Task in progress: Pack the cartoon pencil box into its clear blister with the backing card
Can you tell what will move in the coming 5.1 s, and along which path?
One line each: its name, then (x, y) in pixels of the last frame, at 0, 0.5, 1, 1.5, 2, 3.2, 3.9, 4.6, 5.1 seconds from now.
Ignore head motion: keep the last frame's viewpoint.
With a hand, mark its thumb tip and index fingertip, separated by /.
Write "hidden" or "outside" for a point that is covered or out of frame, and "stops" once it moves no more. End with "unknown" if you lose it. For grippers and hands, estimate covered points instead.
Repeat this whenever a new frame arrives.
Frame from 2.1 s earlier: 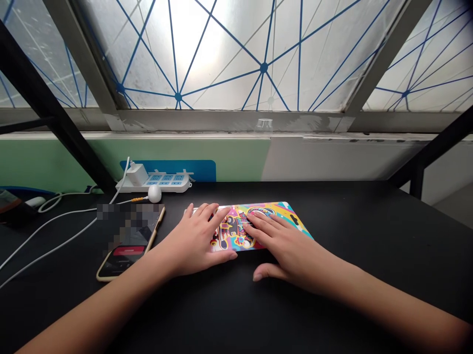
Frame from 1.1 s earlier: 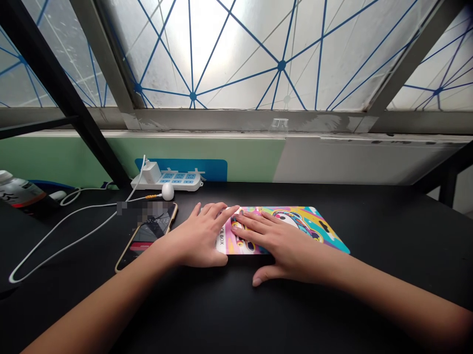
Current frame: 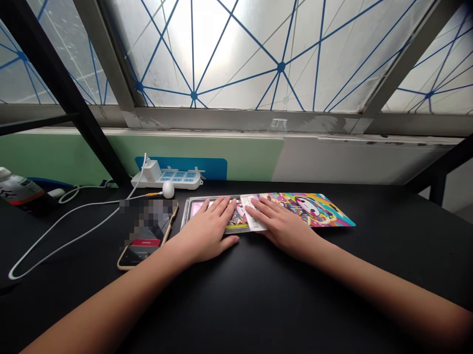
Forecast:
colorful cartoon backing card: (294, 211) (351, 223) (255, 256) (257, 254) stops
clear plastic blister: (233, 213) (236, 212) (252, 211) (252, 209) (249, 208) (250, 210) (258, 225) stops
green cartoon pencil box: (232, 213) (233, 210) (244, 210) (243, 208) (239, 207) (243, 211) (243, 207) (254, 268) (266, 271)
left hand: (238, 238)/(237, 203) (238, 224)/(233, 201) (235, 215)/(239, 206) (232, 216)/(231, 203) (233, 219)/(228, 206) (242, 249)/(239, 201) (225, 209)/(223, 190) (222, 298)/(223, 251) (216, 292)/(207, 231)
right hand: (261, 225)/(247, 209) (325, 230)/(298, 209) (212, 296)/(205, 272) (218, 278)/(210, 263) (216, 289)/(209, 261) (263, 220)/(266, 200) (270, 210)/(276, 212) (299, 280)/(290, 263) (310, 247)/(301, 244)

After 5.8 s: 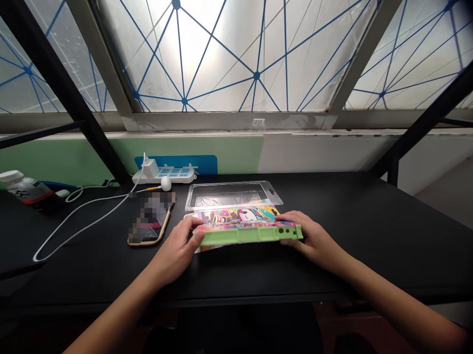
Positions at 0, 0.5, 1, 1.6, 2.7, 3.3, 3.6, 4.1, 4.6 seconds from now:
colorful cartoon backing card: (236, 216) (236, 216) (236, 216) (236, 216) (236, 216) (236, 216) (236, 216) (248, 210) (252, 221)
clear plastic blister: (232, 195) (232, 195) (232, 195) (232, 195) (232, 195) (232, 195) (233, 177) stops
green cartoon pencil box: (247, 233) (242, 227) (240, 227) (240, 229) (241, 208) (232, 192) (231, 192) (224, 191) (225, 190)
left hand: (205, 229)/(206, 226) (212, 238)/(202, 212) (215, 248)/(200, 202) (207, 241)/(203, 215) (210, 225)/(191, 188) (211, 199)/(204, 185) (219, 206)/(215, 190) (211, 197)/(208, 193) (217, 201)/(214, 187)
right hand: (282, 239)/(275, 220) (269, 216)/(270, 211) (232, 214)/(239, 214) (279, 299)/(267, 252) (276, 219)/(278, 187) (256, 196)/(254, 186) (246, 224)/(239, 208) (239, 254)/(234, 230) (241, 222)/(248, 215)

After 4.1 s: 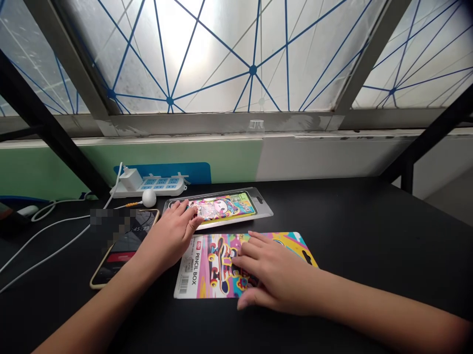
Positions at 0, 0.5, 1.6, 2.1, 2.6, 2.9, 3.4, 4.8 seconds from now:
colorful cartoon backing card: (244, 264) (250, 273) (296, 235) (310, 230) (297, 245) (294, 246) (306, 241) (243, 243)
clear plastic blister: (219, 207) (220, 206) (219, 232) (222, 232) (220, 238) (225, 241) (232, 240) hidden
green cartoon pencil box: (217, 207) (218, 206) (216, 232) (218, 232) (217, 239) (222, 242) (233, 240) hidden
left hand: (199, 217)/(198, 210) (208, 220)/(205, 201) (212, 234)/(208, 225) (211, 235)/(209, 220) (217, 240)/(215, 224) (214, 230)/(215, 223) (176, 208)/(194, 198) (192, 216)/(188, 204)
right hand: (235, 304)/(229, 262) (237, 250)/(245, 240) (265, 219)/(271, 220) (278, 216)/(286, 218) (261, 221)/(268, 224) (258, 223)/(266, 227) (271, 218)/(269, 210) (254, 221)/(258, 220)

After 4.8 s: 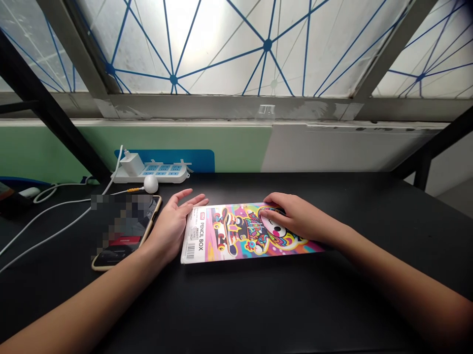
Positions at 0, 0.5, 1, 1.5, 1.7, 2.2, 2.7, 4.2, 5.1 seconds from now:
colorful cartoon backing card: (251, 231) (252, 208) (232, 224) (237, 242) (236, 244) (241, 188) (236, 205) (244, 215) (266, 217)
clear plastic blister: hidden hidden (232, 209) (237, 218) (236, 219) (240, 212) (236, 221) hidden (201, 225)
green cartoon pencil box: hidden hidden (232, 211) (237, 219) (236, 220) (240, 212) (236, 222) hidden hidden
left hand: (196, 203)/(192, 191) (194, 188)/(197, 193) (189, 190)/(196, 209) (221, 235)/(219, 203) (218, 238)/(222, 207) (218, 228)/(224, 189) (209, 224)/(212, 218) (195, 206)/(194, 187) (204, 205)/(197, 204)
right hand: (261, 211)/(264, 210) (272, 196)/(282, 193) (266, 220)/(269, 225) (253, 242)/(251, 240) (252, 244)/(256, 233) (268, 210)/(270, 189) (263, 221)/(257, 214) (252, 244)/(258, 212) (245, 252)/(228, 219)

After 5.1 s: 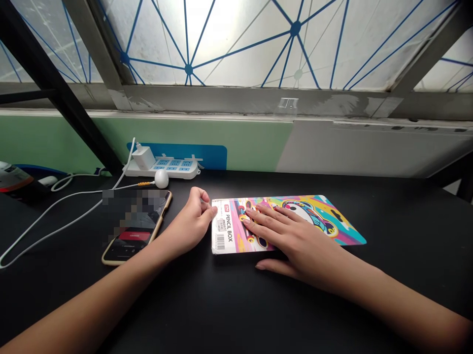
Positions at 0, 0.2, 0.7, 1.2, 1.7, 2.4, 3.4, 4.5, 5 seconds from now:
colorful cartoon backing card: (285, 222) (288, 221) (298, 212) (298, 211) (321, 212) (382, 181) (238, 254) (235, 230) (235, 230)
clear plastic blister: (212, 226) (210, 225) (222, 212) (226, 213) (229, 211) (226, 210) (242, 202) (245, 209) (245, 209)
green cartoon pencil box: hidden hidden (219, 210) (224, 208) (230, 207) (226, 202) (239, 200) (240, 200) (239, 193)
left hand: (216, 205)/(209, 203) (212, 203)/(205, 201) (181, 192)/(183, 193) (218, 207)/(217, 191) (236, 225)/(229, 196) (228, 213)/(226, 194) (230, 203)/(235, 193) (228, 202)/(223, 189) (222, 199)/(218, 182)
right hand: (259, 259)/(242, 222) (263, 254)/(245, 220) (277, 229)/(259, 210) (268, 232)/(254, 207) (293, 221)/(269, 206) (337, 198)/(299, 186) (194, 287)/(192, 263) (261, 212)/(259, 190) (268, 198)/(270, 187)

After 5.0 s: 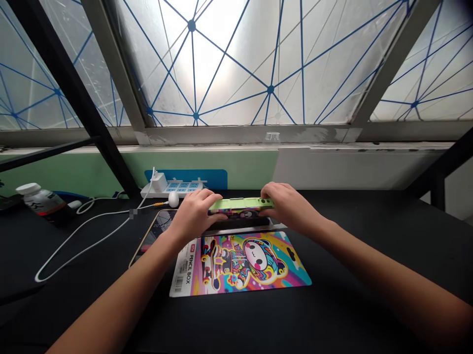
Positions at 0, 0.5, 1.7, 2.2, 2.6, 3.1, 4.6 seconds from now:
green cartoon pencil box: (238, 208) (245, 269) (253, 272) (254, 267) (258, 270) (254, 270) (258, 260)
left hand: (225, 214)/(221, 200) (215, 287)/(224, 269) (210, 281)/(200, 252) (211, 279)/(210, 259) (207, 279)/(203, 256) (217, 294)/(203, 236) (193, 276)/(194, 237)
right hand: (261, 212)/(262, 203) (302, 278)/(288, 278) (312, 259)/(285, 246) (299, 251)/(291, 247) (292, 243)/(290, 242) (242, 250)/(245, 252) (305, 273)/(298, 239)

